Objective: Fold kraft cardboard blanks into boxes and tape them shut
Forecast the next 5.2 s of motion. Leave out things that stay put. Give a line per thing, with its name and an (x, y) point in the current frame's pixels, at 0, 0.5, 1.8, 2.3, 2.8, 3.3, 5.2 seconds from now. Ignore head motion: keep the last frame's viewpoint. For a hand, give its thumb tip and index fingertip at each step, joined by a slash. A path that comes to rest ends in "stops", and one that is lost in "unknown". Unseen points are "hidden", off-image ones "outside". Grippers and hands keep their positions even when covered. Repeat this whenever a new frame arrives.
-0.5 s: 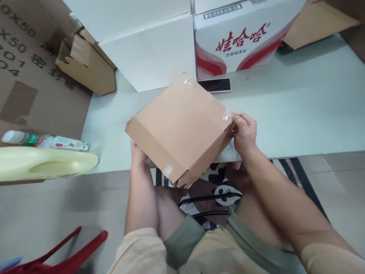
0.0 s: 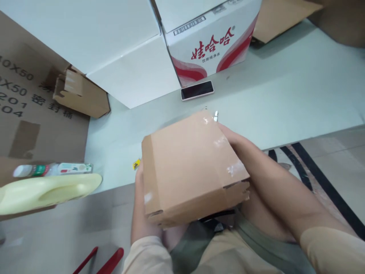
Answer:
kraft cardboard box: (194, 167) (172, 133) (273, 21) stops
kraft cardboard box: (82, 95) (82, 95) (82, 95) (82, 95) (82, 95) (82, 95) (208, 128)
white utility knife: (216, 117) (216, 117) (216, 117) (214, 133) (157, 131) (66, 120) (227, 135)
right hand: (199, 136)/(200, 134) (218, 104)/(201, 117) (291, 30)/(299, 37) (211, 133)/(211, 127) (153, 138)/(150, 127) (59, 129)/(59, 122) (211, 134)/(210, 119)

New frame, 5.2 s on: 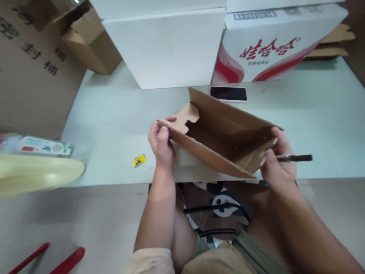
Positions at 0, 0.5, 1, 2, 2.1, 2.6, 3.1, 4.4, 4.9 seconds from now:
kraft cardboard box: (220, 135) (180, 132) (190, 143) (182, 128) (171, 109) (202, 108) (208, 119) (199, 126) (202, 126)
white utility knife: (288, 158) (332, 150) outside (313, 152) (301, 157) (328, 175) (328, 169) (356, 161) (360, 210)
left hand: (162, 125)/(173, 130) (167, 122)/(174, 134) (206, 148)/(193, 141) (165, 129)/(171, 123) (167, 128)/(171, 125) (194, 134)/(200, 138) (206, 140)/(197, 132) (252, 172)/(247, 147) (252, 171)/(243, 146)
right hand: (261, 150)/(264, 133) (265, 146)/(273, 130) (302, 159)/(292, 157) (282, 141)/(258, 145) (270, 146)/(248, 144) (287, 163)/(264, 139) (287, 158)/(271, 142) (312, 148)/(310, 142) (288, 182)/(277, 177)

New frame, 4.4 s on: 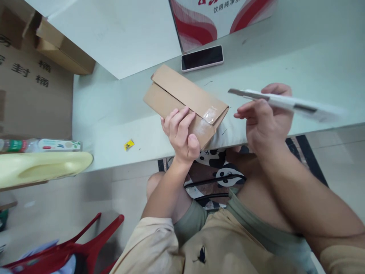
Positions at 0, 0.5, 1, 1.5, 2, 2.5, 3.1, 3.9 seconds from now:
kraft cardboard box: (186, 105) (186, 104) (186, 103) (186, 103) (181, 106) (162, 98) (166, 93) (163, 95)
white utility knife: (282, 103) (251, 151) (237, 152) (272, 150) (230, 114) (222, 107) (217, 104) (217, 104)
left hand: (192, 136)/(196, 114) (193, 135)/(196, 115) (193, 136)/(196, 115) (191, 137)/(195, 115) (182, 142)/(187, 120) (146, 131)/(153, 114) (145, 122)/(145, 116) (126, 128)/(127, 123)
right hand: (255, 100)/(258, 94) (223, 139)/(213, 137) (218, 138)/(208, 140) (251, 139)/(249, 131) (229, 120)/(225, 101) (229, 112)/(226, 96) (202, 115)/(197, 100) (188, 119)/(197, 100)

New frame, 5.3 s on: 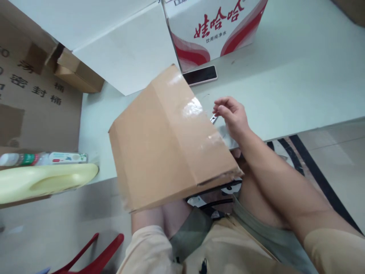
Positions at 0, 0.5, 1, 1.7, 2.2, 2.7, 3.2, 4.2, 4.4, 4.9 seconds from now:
kraft cardboard box: hidden (192, 146) (178, 132) (179, 121) (219, 71) (272, 4) stops
kraft cardboard box: (79, 75) (79, 75) (79, 75) (79, 75) (79, 75) (79, 75) (79, 75) (79, 75) (87, 92) (111, 88)
white utility knife: (214, 118) (214, 118) (214, 118) (214, 118) (214, 118) (214, 118) (173, 122) (93, 157) (91, 158) (84, 163)
right hand: (216, 107)/(214, 105) (209, 119)/(212, 124) (205, 121)/(202, 121) (206, 131)/(208, 129) unknown

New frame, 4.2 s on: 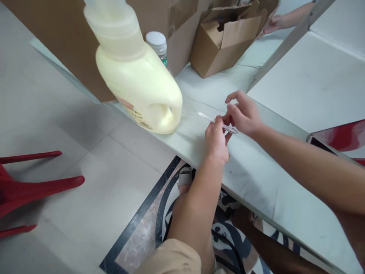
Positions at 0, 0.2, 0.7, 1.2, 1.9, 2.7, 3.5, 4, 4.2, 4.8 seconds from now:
kraft cardboard box: (225, 42) (216, 49) (235, 69) (247, 112) (266, 179) (256, 173) (260, 173) (270, 169) (270, 169) (253, 159)
white utility knife: (218, 123) (216, 122) (209, 119) (263, 122) (285, 135) (303, 148) (334, 195) (340, 190) (345, 191) outside
left hand: (220, 113)/(224, 118) (221, 117)/(227, 121) (217, 115)/(223, 121) (289, 136)/(277, 146) (347, 174)/(307, 158) outside/(335, 171) outside outside outside outside
right hand: (223, 106)/(220, 103) (209, 82)/(208, 63) (254, 98)/(258, 93) unknown

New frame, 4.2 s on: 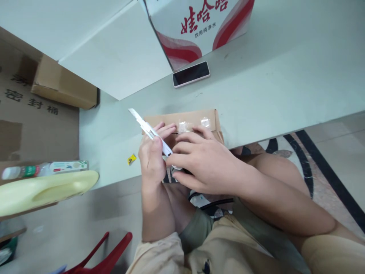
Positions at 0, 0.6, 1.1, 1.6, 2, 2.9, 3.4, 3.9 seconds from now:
kraft cardboard box: (185, 126) (176, 129) (149, 116) (178, 117) (177, 123) (174, 119) stops
white utility knife: (153, 135) (223, 83) (190, 101) (206, 103) (194, 108) (218, 105) (228, 132) (201, 167)
left hand: (152, 138)/(175, 131) (175, 160)/(156, 121) (121, 138)/(139, 118) (167, 129)/(173, 129) (158, 135)/(151, 119) (170, 141)/(170, 122) (173, 140)/(178, 120) (172, 140)/(178, 121)
right hand: (175, 169)/(175, 169) (220, 100)/(216, 96) (180, 146)/(174, 120) (200, 145)/(195, 114) (196, 145)/(185, 128) (216, 130)/(217, 116) (222, 138)/(217, 144) (194, 178)/(200, 187)

